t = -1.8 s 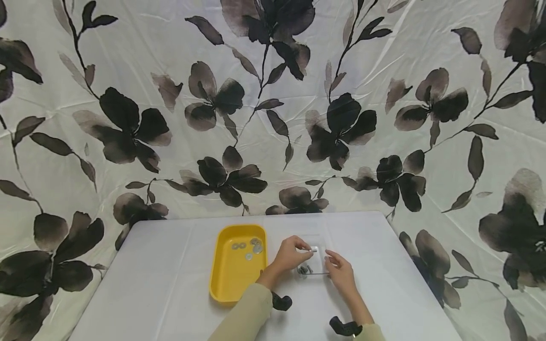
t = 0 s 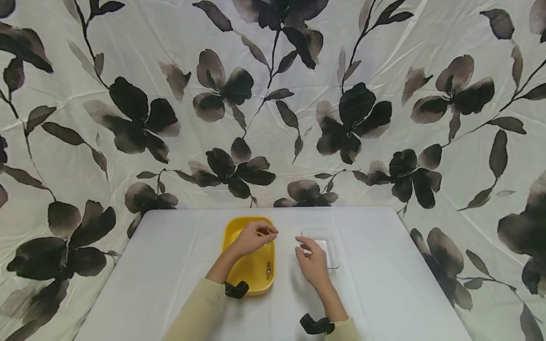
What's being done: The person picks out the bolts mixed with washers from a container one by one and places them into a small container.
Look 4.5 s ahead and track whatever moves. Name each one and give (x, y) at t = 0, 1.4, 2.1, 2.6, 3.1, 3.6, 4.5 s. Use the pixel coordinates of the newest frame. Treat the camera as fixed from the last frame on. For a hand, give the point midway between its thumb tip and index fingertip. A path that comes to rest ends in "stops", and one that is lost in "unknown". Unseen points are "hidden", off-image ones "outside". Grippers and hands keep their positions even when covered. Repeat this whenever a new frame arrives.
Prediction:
small silver bolt: (269, 265) (269, 265) (265, 266) (264, 261) (263, 257) (264, 249) (265, 251)
left hand: (270, 233) (260, 265) (256, 262) (254, 259) (254, 255) (256, 249) (257, 249)
right hand: (287, 242) (265, 261) stops

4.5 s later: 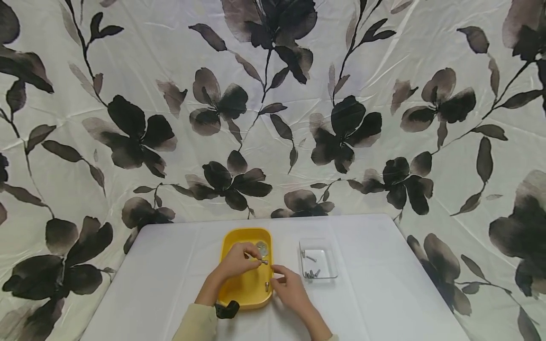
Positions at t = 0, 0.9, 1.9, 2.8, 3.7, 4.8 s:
small silver bolt: (263, 261) (290, 254) (305, 246) (313, 246) (317, 251) hidden
left hand: (254, 259) (280, 254) (295, 243) (303, 245) (309, 249) (290, 243)
right hand: (263, 271) (321, 243) (324, 250) (322, 257) (323, 258) (305, 253)

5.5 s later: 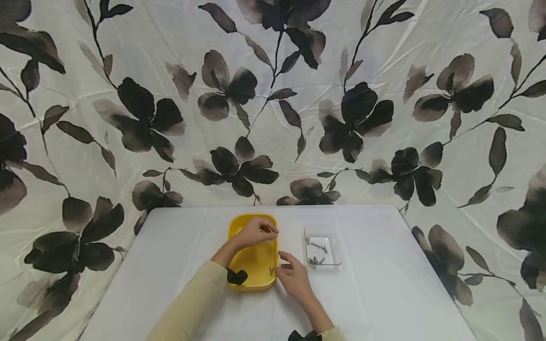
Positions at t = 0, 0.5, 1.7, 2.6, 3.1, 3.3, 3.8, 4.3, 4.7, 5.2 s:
small silver bolt: (272, 271) (272, 271) (272, 267) (266, 255) (264, 248) (260, 245) (262, 251) (269, 250) (282, 245) (296, 241)
left hand: (269, 233) (268, 251) (264, 262) (259, 253) (256, 245) (252, 245) (254, 251) (261, 249) (273, 244) (286, 239)
right hand: (269, 256) (267, 259) (267, 259) (267, 261) (267, 260) (266, 261) (267, 261) (290, 243) (318, 234) (327, 238)

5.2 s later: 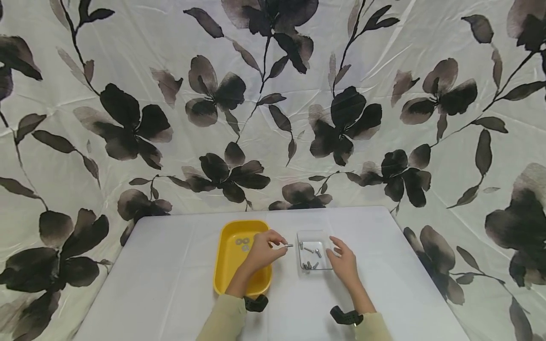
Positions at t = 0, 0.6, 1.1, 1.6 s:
small silver bolt: (288, 246) (300, 239) (307, 236) (311, 240)
left hand: (279, 244) (291, 238) (298, 236) (302, 239)

